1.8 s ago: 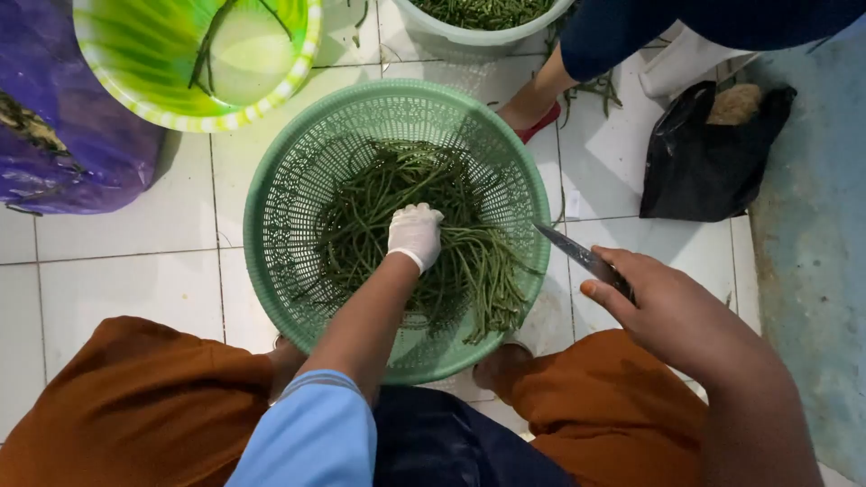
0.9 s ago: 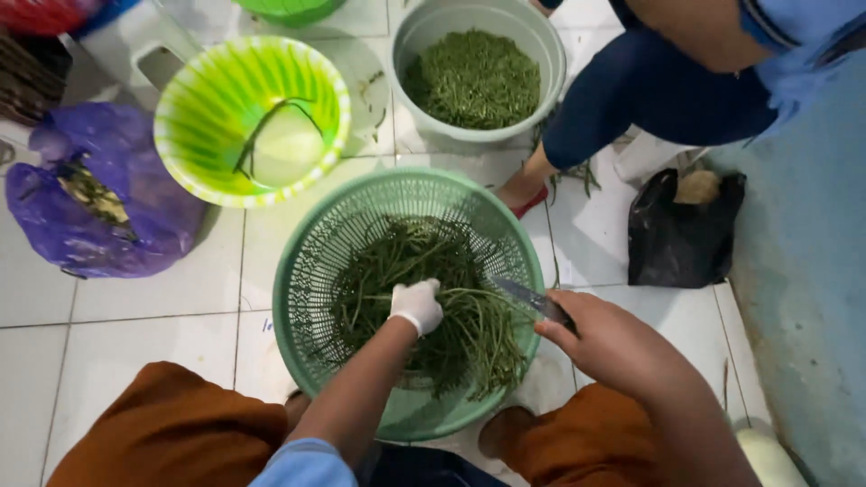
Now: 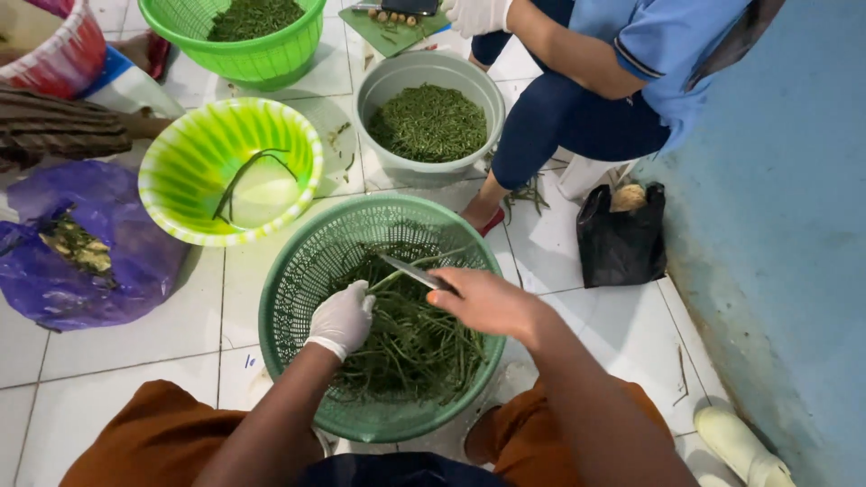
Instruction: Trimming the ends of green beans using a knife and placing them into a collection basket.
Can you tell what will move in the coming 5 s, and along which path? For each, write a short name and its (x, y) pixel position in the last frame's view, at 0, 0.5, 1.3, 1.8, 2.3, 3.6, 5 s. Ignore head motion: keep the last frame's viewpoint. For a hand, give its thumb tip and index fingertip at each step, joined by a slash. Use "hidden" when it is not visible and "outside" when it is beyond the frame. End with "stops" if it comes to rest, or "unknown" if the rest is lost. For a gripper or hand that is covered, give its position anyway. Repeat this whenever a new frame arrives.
knife with green handle: (441, 284) (381, 275) (428, 228) (377, 332) (372, 364) (403, 262) (386, 274)
bunch of long green beans: (383, 283) (362, 272) (358, 239) (362, 286) (346, 285) (364, 267) (336, 261)
left hand: (374, 299)/(368, 289) (364, 282)/(360, 274) (318, 247)/(343, 268) (379, 282)/(388, 279) (356, 262)/(381, 262) (366, 285)/(369, 275) (348, 245)/(356, 230)
right hand: (429, 301)/(431, 284) (366, 295)/(373, 268) (406, 236)/(409, 223) (370, 324)/(358, 317) (359, 350)/(340, 342) (371, 253)/(360, 249) (353, 269)/(364, 257)

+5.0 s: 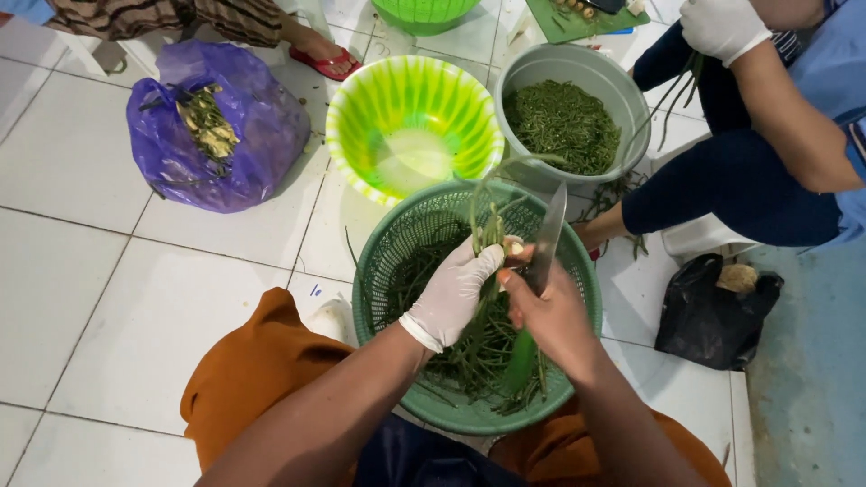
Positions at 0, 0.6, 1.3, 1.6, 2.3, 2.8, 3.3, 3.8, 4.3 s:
knife with green handle: (536, 288) (562, 266) (553, 278) (543, 275) (548, 281) (584, 280) (569, 262) (557, 274) (561, 269)
bunch of long green beans: (487, 254) (501, 259) (484, 246) (485, 251) (472, 245) (463, 245) (473, 247) (459, 260) (468, 261)
left hand: (510, 245)/(518, 230) (519, 281)/(524, 272) (493, 258)/(495, 272) (497, 264)/(499, 275) (472, 251)/(488, 264) (469, 248)/(486, 262) (479, 246)/(496, 263) (468, 249)/(482, 266) (472, 255)/(485, 277)
right hand: (506, 271)/(513, 260) (528, 256)/(523, 239) (569, 254)/(527, 230) (547, 246)/(515, 235) (562, 244)/(518, 267) (636, 230)/(572, 202) (615, 219)/(544, 230) (592, 225)/(534, 223) (594, 219)/(541, 241)

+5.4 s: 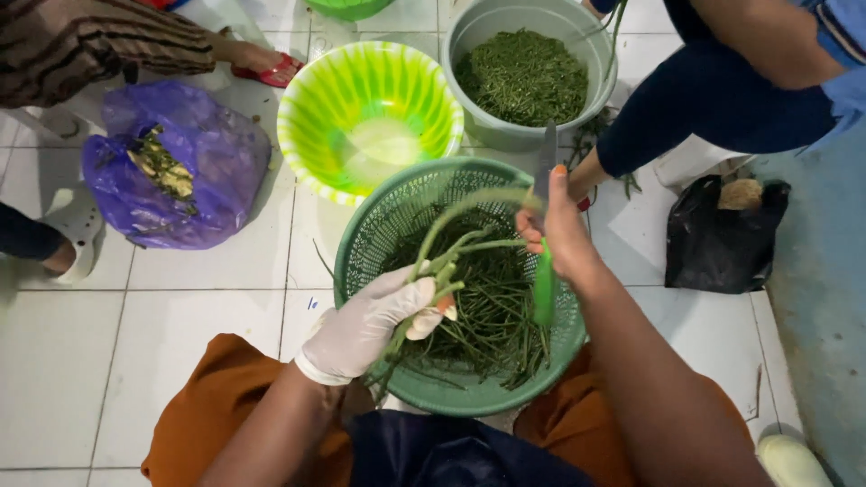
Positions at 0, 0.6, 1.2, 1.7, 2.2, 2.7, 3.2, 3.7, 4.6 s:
knife with green handle: (547, 226) (542, 258) (495, 277) (499, 266) (503, 254) (503, 244) (474, 293) (429, 310) (433, 286)
bunch of long green beans: (426, 277) (403, 273) (396, 218) (398, 204) (393, 224) stops
left hand: (433, 286)/(452, 279) (407, 245)/(421, 231) (354, 178)/(364, 158) (377, 188)/(384, 166) (396, 200)/(391, 191) (387, 196)/(387, 190) (381, 193)/(388, 189) (343, 163)/(371, 209) (358, 177)/(385, 172)
right hand: (560, 173)/(521, 212) (524, 210)/(493, 235) (457, 255)/(446, 257) (445, 259)/(444, 249) (466, 249)/(456, 236) (475, 228)/(460, 235) (459, 295)/(431, 261) (409, 318)/(370, 274) (422, 288)/(390, 255)

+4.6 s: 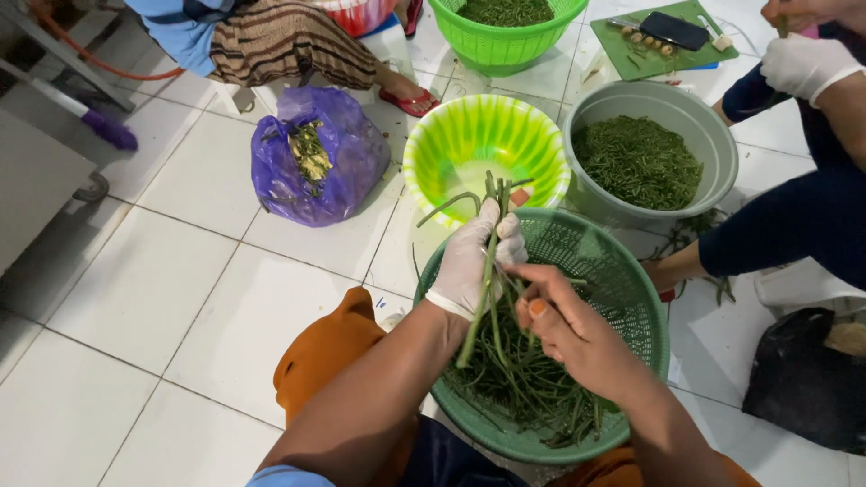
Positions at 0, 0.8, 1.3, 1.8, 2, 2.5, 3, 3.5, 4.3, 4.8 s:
knife with green handle: (539, 306) (644, 298) (683, 315) (691, 346) (704, 356) (688, 352) (697, 314) (652, 296) (612, 334) (600, 295)
bunch of long green beans: (492, 250) (487, 212) (493, 168) (482, 182) stops
single long green bean: hidden hidden hidden hidden hidden (562, 321) (585, 294) (576, 284) (500, 236) (492, 279)
left hand: (492, 199)/(515, 202) (522, 222)/(512, 219) (489, 195)/(483, 150) (544, 357)/(557, 352) (539, 385)/(557, 376) (549, 337)/(546, 332) (576, 312)/(584, 325) (573, 299)/(585, 316) (492, 204)/(515, 222) (486, 202)/(493, 212)
right hand: (531, 303)/(505, 269) (651, 295)/(638, 284) (675, 317)/(682, 281) (676, 354)/(688, 362) (687, 356)/(698, 371) (693, 365)/(691, 369) (730, 262)/(640, 266) (696, 253)/(628, 239) (599, 265)/(562, 292) (570, 289)/(558, 282)

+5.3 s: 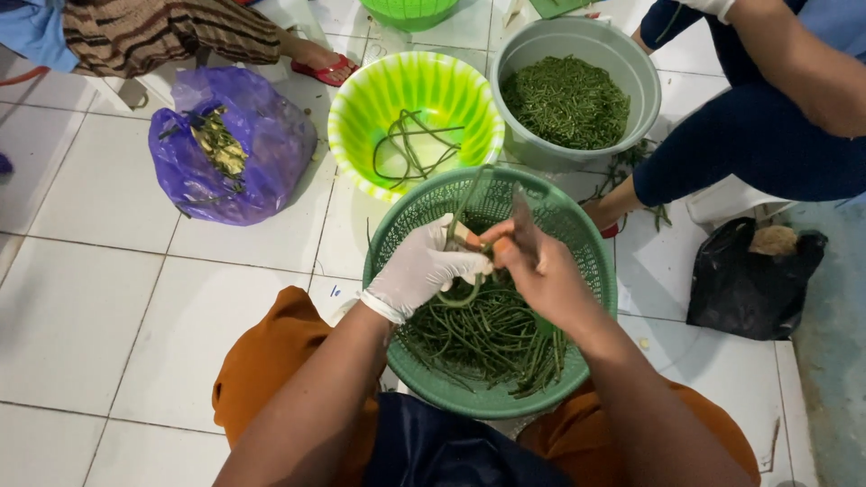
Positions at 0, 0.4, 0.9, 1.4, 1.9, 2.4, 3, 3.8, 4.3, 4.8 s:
knife with green handle: (530, 257) (519, 270) (513, 276) (552, 276) (607, 278) (641, 265) (650, 261) (649, 255) (596, 258) (522, 251)
single long green bean: (460, 264) (461, 264) (465, 270) (466, 235) (406, 97) (441, 149) (441, 149) hidden hidden hidden
pair of long green beans: hidden hidden hidden hidden hidden hidden hidden (539, 277) (543, 244) (493, 237)
left hand: (491, 268)/(479, 249) (492, 270)/(480, 257) (497, 279)/(485, 267) (473, 244)/(466, 236) (415, 108)/(415, 104) (478, 227)/(486, 227) (517, 313)/(521, 301) (526, 288)/(538, 279) (514, 249)/(516, 240) (493, 257)/(494, 237)
right hand: (505, 239)/(485, 236) (534, 223)/(484, 244) (513, 226)/(474, 259) (542, 211)/(514, 242) (595, 220)/(561, 231) (631, 231)/(604, 241) (641, 253)/(638, 282) (642, 249)/(629, 259) (561, 252)/(552, 231) (505, 254)/(508, 230)

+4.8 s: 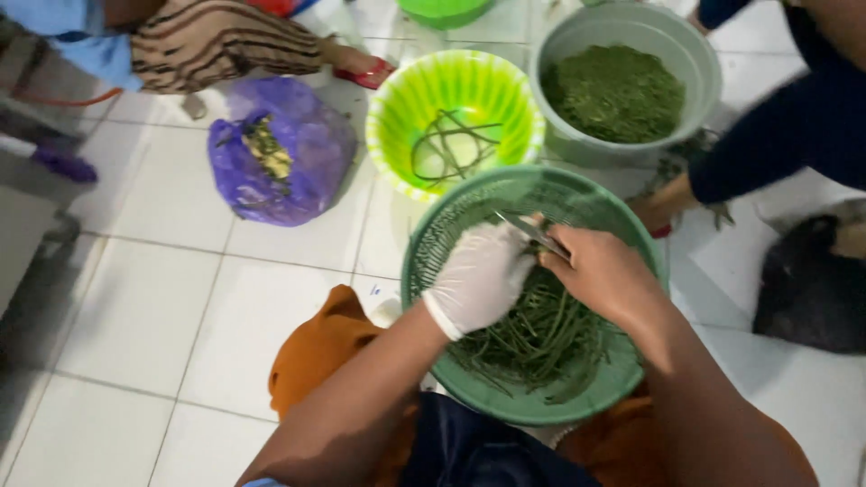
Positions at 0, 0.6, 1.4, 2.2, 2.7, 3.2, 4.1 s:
knife with green handle: (562, 252) (584, 243) (582, 245) (594, 247) (611, 239) (621, 237) (627, 236)
pair of long green beans: (530, 237) (512, 219) (542, 211) (510, 201) (534, 221) (526, 217) (544, 244)
left hand: (531, 258)/(532, 237) (500, 230)/(511, 230) (537, 259)/(541, 254) (523, 219)/(532, 208) (548, 244)/(548, 238) (530, 236)/(532, 232) (543, 269)/(550, 270)
right hand: (543, 255)/(547, 230) (555, 227)/(571, 202) (551, 228)/(556, 226) (558, 224)/(553, 216) (576, 212)/(574, 217) (594, 215)/(596, 207) (651, 195)/(597, 209)

